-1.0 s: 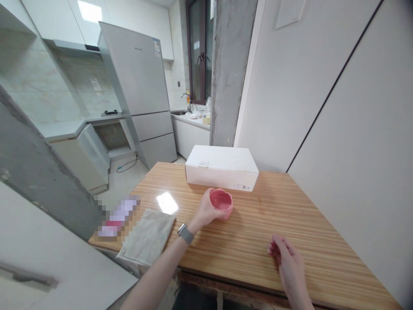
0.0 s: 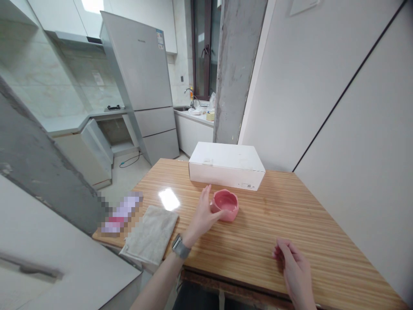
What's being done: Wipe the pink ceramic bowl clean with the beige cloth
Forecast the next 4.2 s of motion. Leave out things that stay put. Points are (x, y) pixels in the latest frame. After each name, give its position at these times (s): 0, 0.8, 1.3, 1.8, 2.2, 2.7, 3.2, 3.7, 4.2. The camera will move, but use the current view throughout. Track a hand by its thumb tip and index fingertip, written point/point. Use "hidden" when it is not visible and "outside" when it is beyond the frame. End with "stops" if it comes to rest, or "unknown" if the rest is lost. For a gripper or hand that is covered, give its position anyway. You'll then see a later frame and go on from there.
pink ceramic bowl: (225, 205) (225, 205) (225, 205) (225, 205) (225, 205) (225, 205) (227, 205) (228, 208) (227, 217)
beige cloth: (152, 235) (162, 236) (215, 248) (245, 247) (269, 233) (262, 229) (260, 228) (263, 223) (256, 215)
left hand: (224, 211)/(210, 186) (162, 217)/(156, 219) (210, 225)/(212, 218) (217, 222)/(218, 221) (212, 216)/(210, 211) (225, 219)/(214, 188) (231, 224)/(219, 190) (234, 226)/(223, 195) (232, 234)/(219, 199)
right hand: (277, 240)/(276, 248) (271, 237)/(270, 246) (229, 235)/(225, 229) (257, 231)/(247, 233) (281, 226)/(276, 225) (272, 224)/(268, 222) (268, 222)/(266, 219) (268, 217)/(267, 213) (256, 216)/(251, 213)

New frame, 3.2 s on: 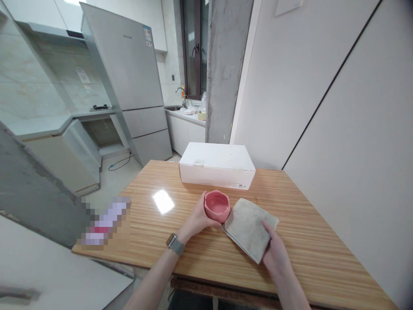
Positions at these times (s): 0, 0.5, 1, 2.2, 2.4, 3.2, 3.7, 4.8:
pink ceramic bowl: (217, 207) (219, 211) (218, 220) (216, 224) (217, 225) (214, 222) (213, 218) (210, 212)
beige cloth: (250, 229) (253, 224) (245, 218) (230, 225) (233, 228) (229, 232) (230, 229) (228, 224)
left hand: (222, 226)/(210, 191) (225, 228)/(214, 197) (222, 237)/(209, 201) (228, 248)/(215, 204) (227, 248)/(218, 207) (206, 207)/(227, 214) (207, 204)/(225, 211) (206, 198)/(221, 206)
right hand: (259, 222)/(257, 219) (259, 217)/(257, 213) (246, 217)/(242, 214) (219, 238)/(219, 240) (221, 237)/(221, 236) (223, 247)/(214, 251) (221, 250)/(216, 248) (217, 234)/(215, 242)

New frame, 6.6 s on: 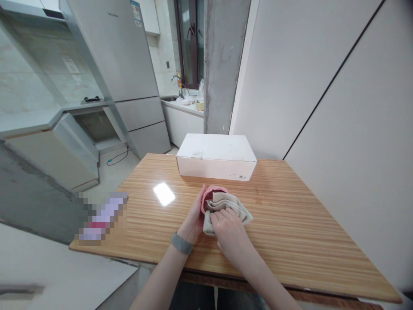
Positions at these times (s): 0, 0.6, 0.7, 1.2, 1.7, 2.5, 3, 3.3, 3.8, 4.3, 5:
pink ceramic bowl: (212, 198) (218, 196) (218, 195) (213, 198) (215, 198) (220, 197) (214, 202) (220, 199) (225, 199) (216, 202) (223, 198)
beige cloth: (226, 210) (228, 208) (228, 206) (229, 212) (229, 211) (236, 208) (230, 213) (231, 212) (236, 212) (232, 212) (236, 210)
left hand: (207, 185)/(222, 192) (208, 191)/(221, 195) (208, 191)/(219, 195) (203, 189)/(220, 197) (209, 188)/(225, 195) (209, 197)/(220, 198) (209, 192)/(223, 198) (210, 194)/(226, 197) (213, 201)/(226, 202) (209, 195)/(227, 199) (212, 200)/(227, 201)
right hand: (219, 226)/(212, 226) (208, 216)/(208, 217) (209, 214)/(208, 215) (219, 233)/(211, 230) (215, 228)/(209, 227) (220, 221)/(215, 222) (219, 231)/(211, 229) (212, 214)/(209, 222) (217, 213)/(213, 214) (221, 232)/(212, 231) (213, 209)/(212, 212)

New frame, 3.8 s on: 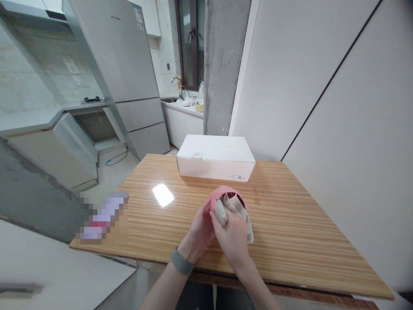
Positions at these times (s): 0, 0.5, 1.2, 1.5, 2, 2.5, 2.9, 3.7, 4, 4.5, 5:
pink ceramic bowl: (224, 198) (215, 201) (222, 197) (215, 202) (214, 202) (217, 197) (215, 200) (212, 215) (213, 211) (217, 210) (221, 210)
beige cloth: (234, 211) (231, 212) (235, 209) (232, 212) (228, 211) (229, 207) (229, 211) (229, 206) (260, 191) (231, 202) (235, 202)
left hand: (213, 200)/(225, 202) (209, 194)/(226, 199) (211, 199)/(226, 201) (206, 194)/(224, 202) (207, 194)/(225, 198) (208, 196)/(227, 194) (208, 192)/(223, 197) (204, 195)/(217, 196) (201, 197)/(215, 196) (204, 199)/(213, 193) (208, 202)/(217, 195)
right hand: (216, 212)/(212, 213) (220, 231)/(212, 230) (212, 208)/(212, 211) (212, 222)/(211, 226) (206, 223)/(206, 222) (208, 213)/(207, 211) (212, 226)/(206, 219) (235, 198)/(227, 199) (262, 195)/(255, 185) (232, 213)/(229, 197) (238, 212)/(234, 198)

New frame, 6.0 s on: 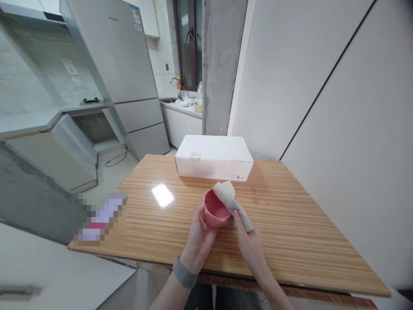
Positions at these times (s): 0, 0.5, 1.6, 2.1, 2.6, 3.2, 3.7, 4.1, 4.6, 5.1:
beige cloth: (232, 202) (238, 198) (234, 200) (235, 200) (233, 203) (233, 201) (235, 209) (240, 208) (239, 209) (240, 206)
left hand: (206, 202)/(211, 192) (211, 209)/(215, 200) (204, 203)/(205, 196) (208, 208)/(205, 193) (208, 208)/(200, 195) (213, 217)/(200, 196) (209, 210)/(195, 197) (201, 203)/(214, 199) (207, 205)/(208, 198) (207, 211)/(201, 197)
right hand: (234, 211)/(230, 200) (240, 202)/(232, 200) (237, 207)/(231, 199) (237, 206)/(233, 195) (234, 213)/(229, 203) (234, 209)/(227, 202) (238, 213)/(232, 206) (247, 199)/(240, 196) (244, 205)/(237, 199) (246, 203)/(240, 197)

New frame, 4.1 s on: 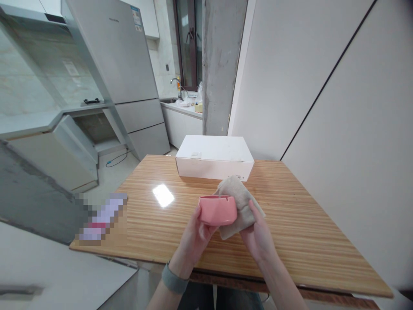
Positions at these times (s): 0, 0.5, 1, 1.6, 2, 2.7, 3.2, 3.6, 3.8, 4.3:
pink ceramic bowl: (217, 210) (217, 209) (215, 206) (216, 209) (216, 205) (217, 202) (216, 204) stops
beige cloth: (241, 208) (240, 209) (241, 206) (235, 209) (235, 212) (238, 212) (236, 216) (237, 214) stops
left hand: (201, 203)/(214, 198) (207, 205)/(209, 198) (207, 210)/(202, 197) (207, 207)/(205, 197) (208, 200)/(209, 197) (199, 197)/(203, 187) (200, 197)/(214, 196) (207, 200)/(205, 189) (210, 200)/(204, 189) (206, 203)/(210, 193)
right hand: (248, 198)/(240, 195) (244, 204)/(238, 199) (246, 203)/(240, 197) (241, 202)/(234, 198) (241, 205)/(236, 199) (247, 205)/(241, 199) (246, 208)/(239, 202) (243, 209)/(239, 203) (244, 209)/(240, 202) (248, 205)/(241, 199)

